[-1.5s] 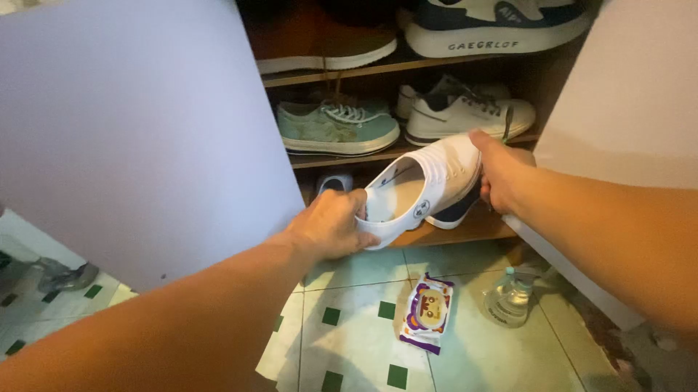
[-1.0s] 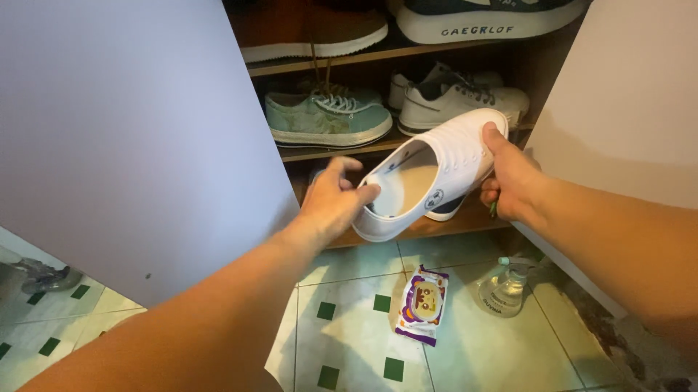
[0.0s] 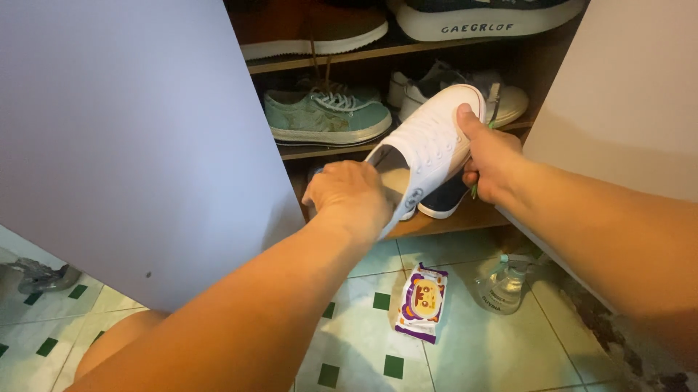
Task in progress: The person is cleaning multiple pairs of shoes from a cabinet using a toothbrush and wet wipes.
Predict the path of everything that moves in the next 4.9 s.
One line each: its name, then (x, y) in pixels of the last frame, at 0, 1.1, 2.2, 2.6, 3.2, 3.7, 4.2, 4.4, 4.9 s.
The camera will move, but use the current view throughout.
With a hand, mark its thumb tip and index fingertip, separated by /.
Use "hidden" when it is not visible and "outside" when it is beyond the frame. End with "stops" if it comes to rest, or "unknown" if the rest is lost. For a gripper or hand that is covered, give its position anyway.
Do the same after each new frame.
white slip-on shoe: (423, 158) (415, 184) (424, 183) (413, 192) (421, 198) (416, 198) (438, 215) (438, 199) (395, 193)
green and black toothbrush: (486, 136) (485, 144) (492, 145) (484, 154) (483, 157) (481, 170) (499, 226) (493, 206) (478, 155)
left hand: (381, 208)/(353, 181) (384, 196)/(373, 184) (396, 206)/(401, 164) (396, 207)/(371, 207) (394, 230)/(376, 235) (383, 213)/(366, 215) (422, 191)/(430, 215) (401, 145)/(438, 209) (370, 180)/(420, 189)
right hand: (463, 105)/(459, 135) (459, 120)/(456, 149) (465, 121)/(471, 151) (461, 123)/(466, 153) (459, 122)/(462, 153) (447, 133)/(453, 165) (447, 173)/(443, 189) (451, 155)/(437, 169) (461, 136)/(457, 152)

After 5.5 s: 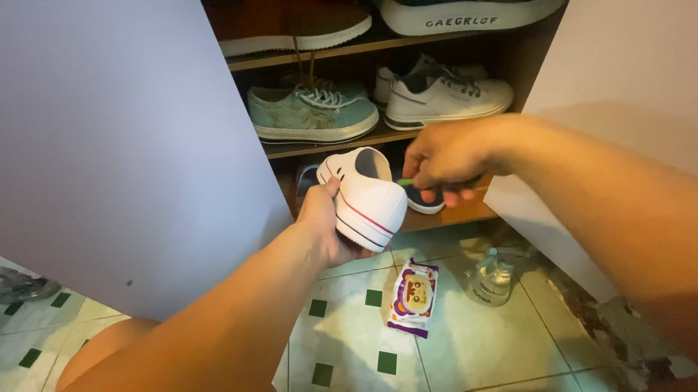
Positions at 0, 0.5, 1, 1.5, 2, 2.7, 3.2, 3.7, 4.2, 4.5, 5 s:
white slip-on shoe: (363, 197) (379, 194) (378, 192) (344, 213) (349, 214) (354, 200) (360, 217) (330, 234) (323, 246) (316, 248) (311, 230)
green and black toothbrush: (407, 182) (413, 183) (419, 184) (424, 185) (440, 139) (501, 145) (456, 238) (387, 233) (399, 255) (402, 226) (416, 167)
left hand: (335, 181)/(370, 188) (354, 171)/(383, 188) (349, 171)/(381, 186) (321, 198)/(354, 208) (322, 194)/(359, 208) (318, 189)/(356, 207) (330, 207)/(373, 224) (304, 226)/(341, 239) (301, 237)/(331, 246) (295, 234)/(326, 247) (284, 216)/(321, 227)
right hand: (413, 187)/(414, 188) (383, 182)/(380, 181) (384, 179)/(391, 183) (441, 190)/(421, 193) (447, 146)/(444, 165) (502, 151)/(496, 162) (455, 232)/(452, 240) (398, 242)/(401, 250) (404, 264)/(407, 270) (415, 233)/(416, 242) (423, 182)/(419, 188)

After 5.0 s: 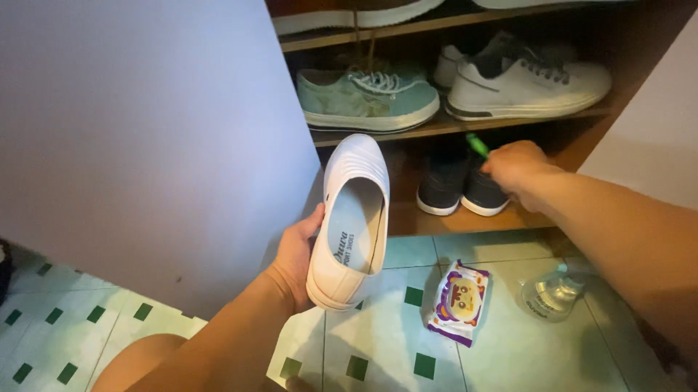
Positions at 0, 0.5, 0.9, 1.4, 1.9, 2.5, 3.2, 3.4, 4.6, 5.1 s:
white slip-on shoe: (351, 221) (320, 266) (321, 251) (408, 260) (407, 245) (410, 295) (397, 335) (384, 324) (392, 339) (392, 339)
white slip-on shoe: (354, 183) (354, 183) (354, 183) (354, 183) (361, 179) (360, 264) (344, 322) (343, 313) (370, 297) (370, 297)
green and black toothbrush: (480, 148) (296, 40) (399, 142) (429, 214) (414, 204) (408, 247) (393, 283) (384, 286) (502, 212) (506, 270)
pair of navy slip-on shoes: (462, 183) (462, 183) (462, 183) (462, 183) (462, 183) (462, 183) (462, 183) (462, 183) (454, 206) (461, 226)
left hand: (322, 204)/(363, 218) (308, 232)/(335, 251) (308, 221)/(340, 238) (386, 241)/(411, 260) (354, 228)/(345, 209) (370, 324)/(356, 319) (349, 376)/(354, 361) (350, 356)/(349, 346) (435, 243)/(462, 214) (437, 260)/(457, 238)
right hand: (486, 167)/(480, 174) (317, 61)/(314, 82) (379, 169)/(391, 175) (432, 241)/(429, 237) (426, 228)/(417, 210) (424, 270)/(408, 242) (410, 305)/(397, 284) (399, 303)/(389, 285) (508, 229)/(502, 209) (482, 298)/(483, 289)

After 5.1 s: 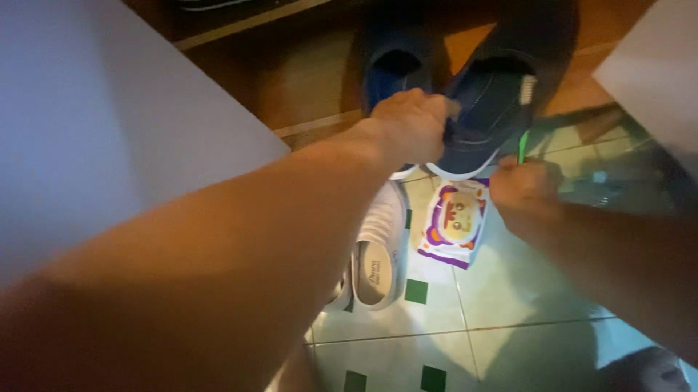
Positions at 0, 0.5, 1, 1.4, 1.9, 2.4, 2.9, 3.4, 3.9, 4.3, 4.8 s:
green and black toothbrush: (522, 142) (520, 151) (541, 162) (559, 172) (609, 170) (600, 165) (594, 161) (588, 167) (558, 84) outside outside
pair of navy slip-on shoes: (453, 93) (443, 85) (439, 90) (452, 165) (478, 213) (467, 196) (455, 206) stops
purple and white wet wipes pack: (456, 221) (456, 213) (468, 207) (547, 228) (604, 233) (585, 209) (577, 202) (573, 215) stops
left hand: (427, 148)/(454, 112) (486, 163)/(451, 127) (483, 171)/(456, 140) (523, 236)/(473, 194) (563, 286)/(498, 238) (517, 265)/(483, 230) (478, 150)/(477, 125) (440, 108)/(442, 72) (386, 73)/(402, 20) (348, 54)/(349, 5) outside
right hand: (490, 181)/(492, 170) (480, 189)/(491, 198) (496, 201)/(506, 214) (570, 199)/(577, 206) (647, 214)/(642, 210) (654, 205)/(648, 204) (618, 196)/(615, 188) (588, 190)/(591, 187) (557, 127)/(559, 131) (493, 18)/(508, 44) outside

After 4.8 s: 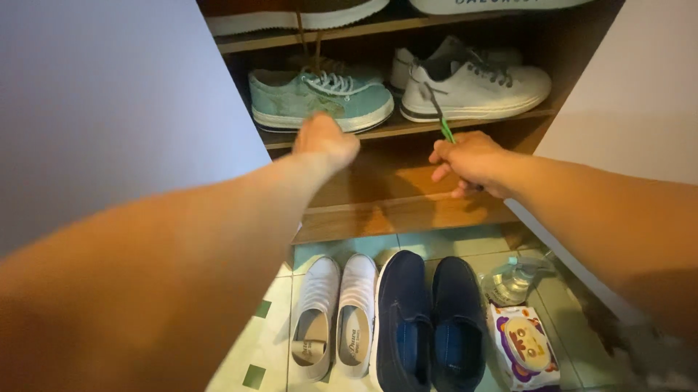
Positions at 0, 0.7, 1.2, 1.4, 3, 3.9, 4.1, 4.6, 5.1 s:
green and black toothbrush: (446, 128) (433, 142) (450, 159) (444, 175) (438, 210) (408, 91) (405, 96) (398, 117) (418, 95)
mint green lace-up sneaker: (321, 101) (336, 108) (378, 184) (371, 234) (441, 316) stops
mint green lace-up sneaker: (333, 68) (333, 68) (333, 68) (333, 68) (333, 68) (323, 86) (321, 88) (317, 126) (356, 149)
left hand: (347, 139)/(331, 132) (324, 104)/(311, 79) (376, 174)/(369, 144) (382, 210)/(367, 185) (362, 198)/(361, 188) unknown
right hand: (439, 144)/(435, 159) (423, 149)/(416, 163) (441, 168)/(430, 183) (437, 186)/(426, 196) (433, 223)/(428, 226) (402, 101)/(405, 107) (400, 109)/(406, 111) (391, 130)/(401, 137) (409, 113)/(415, 124)

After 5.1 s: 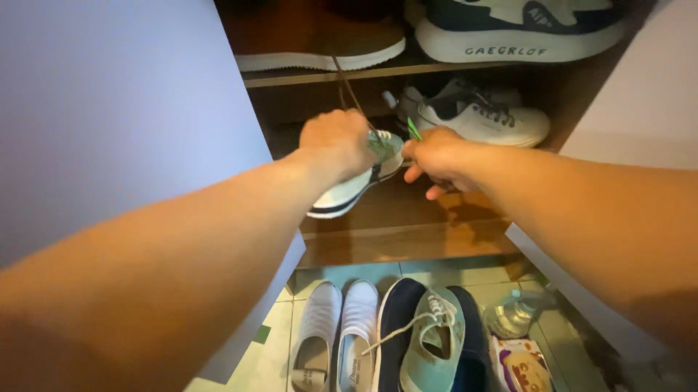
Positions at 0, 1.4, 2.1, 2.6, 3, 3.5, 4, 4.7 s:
green and black toothbrush: (413, 130) (412, 262) (408, 142) (459, 91) (471, 65) (481, 72) (479, 86) (468, 124)
mint green lace-up sneaker: (354, 174) (360, 290) stops
white sneaker with gray laces: (483, 120) (483, 120) (483, 120) (483, 120) (483, 120) (478, 93) (480, 102) (445, 168)
left hand: (365, 155)/(350, 142) (399, 246)/(413, 260) (403, 132)/(411, 150) (418, 81)/(414, 76) (430, 93)/(419, 75) (427, 99)/(418, 88) (428, 111)/(425, 90) (446, 157)/(435, 138)
right hand: (405, 145)/(410, 155) (421, 268)/(413, 268) (412, 146)/(400, 152) (459, 100)/(458, 109) (479, 78)/(478, 90) (499, 79)/(491, 76) (494, 95)/(489, 92) (466, 152)/(466, 154)

